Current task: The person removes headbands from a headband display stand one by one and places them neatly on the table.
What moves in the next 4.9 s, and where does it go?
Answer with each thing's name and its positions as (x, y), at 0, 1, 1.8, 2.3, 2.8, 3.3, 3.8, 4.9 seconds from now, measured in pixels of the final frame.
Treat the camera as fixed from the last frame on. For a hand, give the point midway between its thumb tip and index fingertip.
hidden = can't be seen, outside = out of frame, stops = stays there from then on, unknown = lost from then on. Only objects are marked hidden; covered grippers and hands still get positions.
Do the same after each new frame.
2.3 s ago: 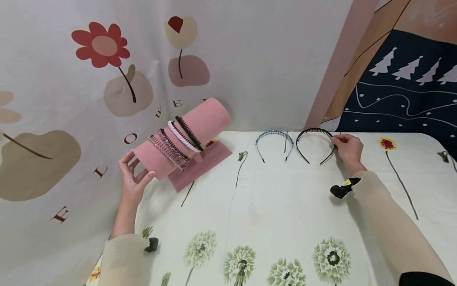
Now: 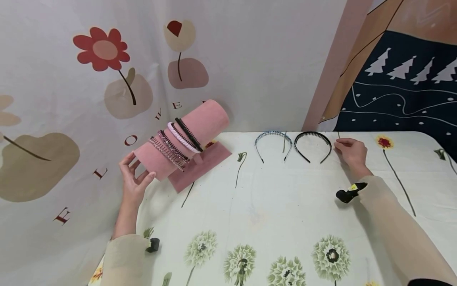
right hand: (331, 141) (331, 145) (328, 149) (327, 151) (327, 152) (326, 153) (321, 153) (309, 155)

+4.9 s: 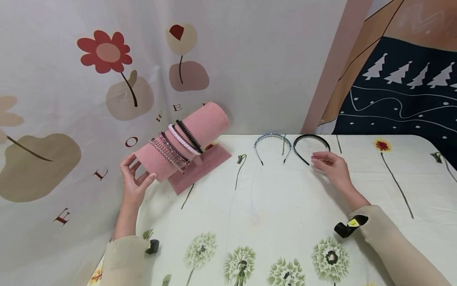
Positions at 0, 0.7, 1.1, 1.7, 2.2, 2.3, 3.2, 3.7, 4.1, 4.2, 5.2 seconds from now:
right hand: (309, 157) (296, 155) (290, 154) (279, 152) (267, 150) (264, 150) (244, 148) (226, 150) (215, 148) (211, 148) (192, 142)

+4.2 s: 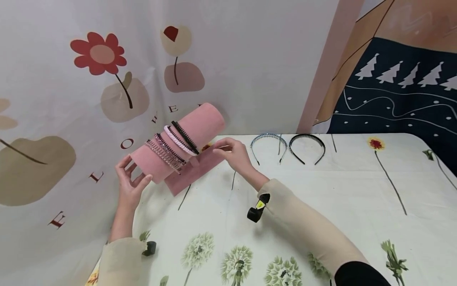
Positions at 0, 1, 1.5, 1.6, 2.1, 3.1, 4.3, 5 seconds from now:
black toothed headband: (186, 137) (186, 137) (185, 136) (185, 136) (185, 134) (194, 133) (210, 123) (243, 136)
right hand: (207, 148) (188, 143) (184, 143) (184, 143) (186, 143) (202, 146) (225, 138) (260, 134)

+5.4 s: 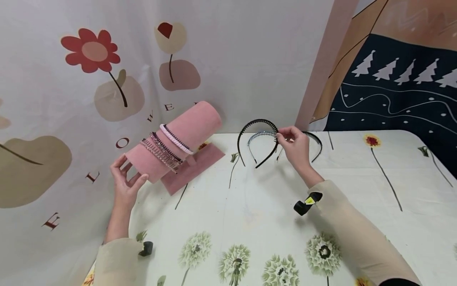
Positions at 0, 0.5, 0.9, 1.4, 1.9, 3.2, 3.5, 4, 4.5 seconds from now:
black toothed headband: (258, 139) (276, 144) (292, 143) (314, 140) (340, 140) (354, 139) (353, 143) (349, 144) (346, 145)
right hand: (273, 133) (289, 134) (304, 133) (326, 129) (354, 126) (370, 129) (367, 131) (363, 134) (359, 135)

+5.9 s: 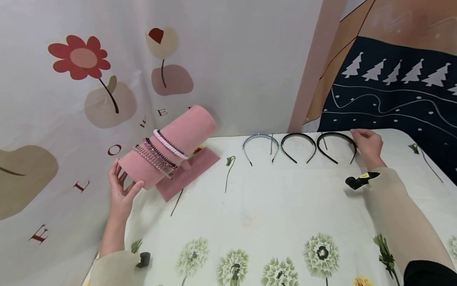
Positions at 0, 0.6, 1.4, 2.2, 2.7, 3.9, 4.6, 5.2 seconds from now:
right hand: (347, 129) (336, 120) (309, 123) (274, 134) (256, 130) (205, 119) (184, 138) (171, 150)

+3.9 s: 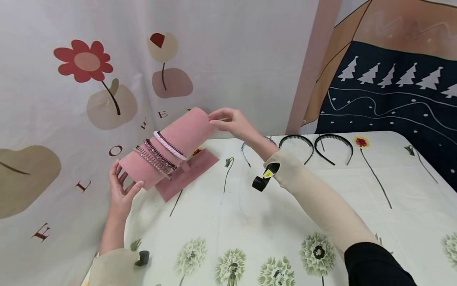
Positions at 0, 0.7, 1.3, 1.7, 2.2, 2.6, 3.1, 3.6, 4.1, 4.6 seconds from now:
pale lilac headband: (169, 147) (169, 147) (169, 147) (168, 146) (167, 145) (169, 145) (176, 141) (181, 140) (187, 137) (194, 131)
right hand: (204, 120) (183, 139) (171, 150) (167, 154) (169, 153) (174, 153) (184, 153) (191, 154) (200, 151) (210, 146)

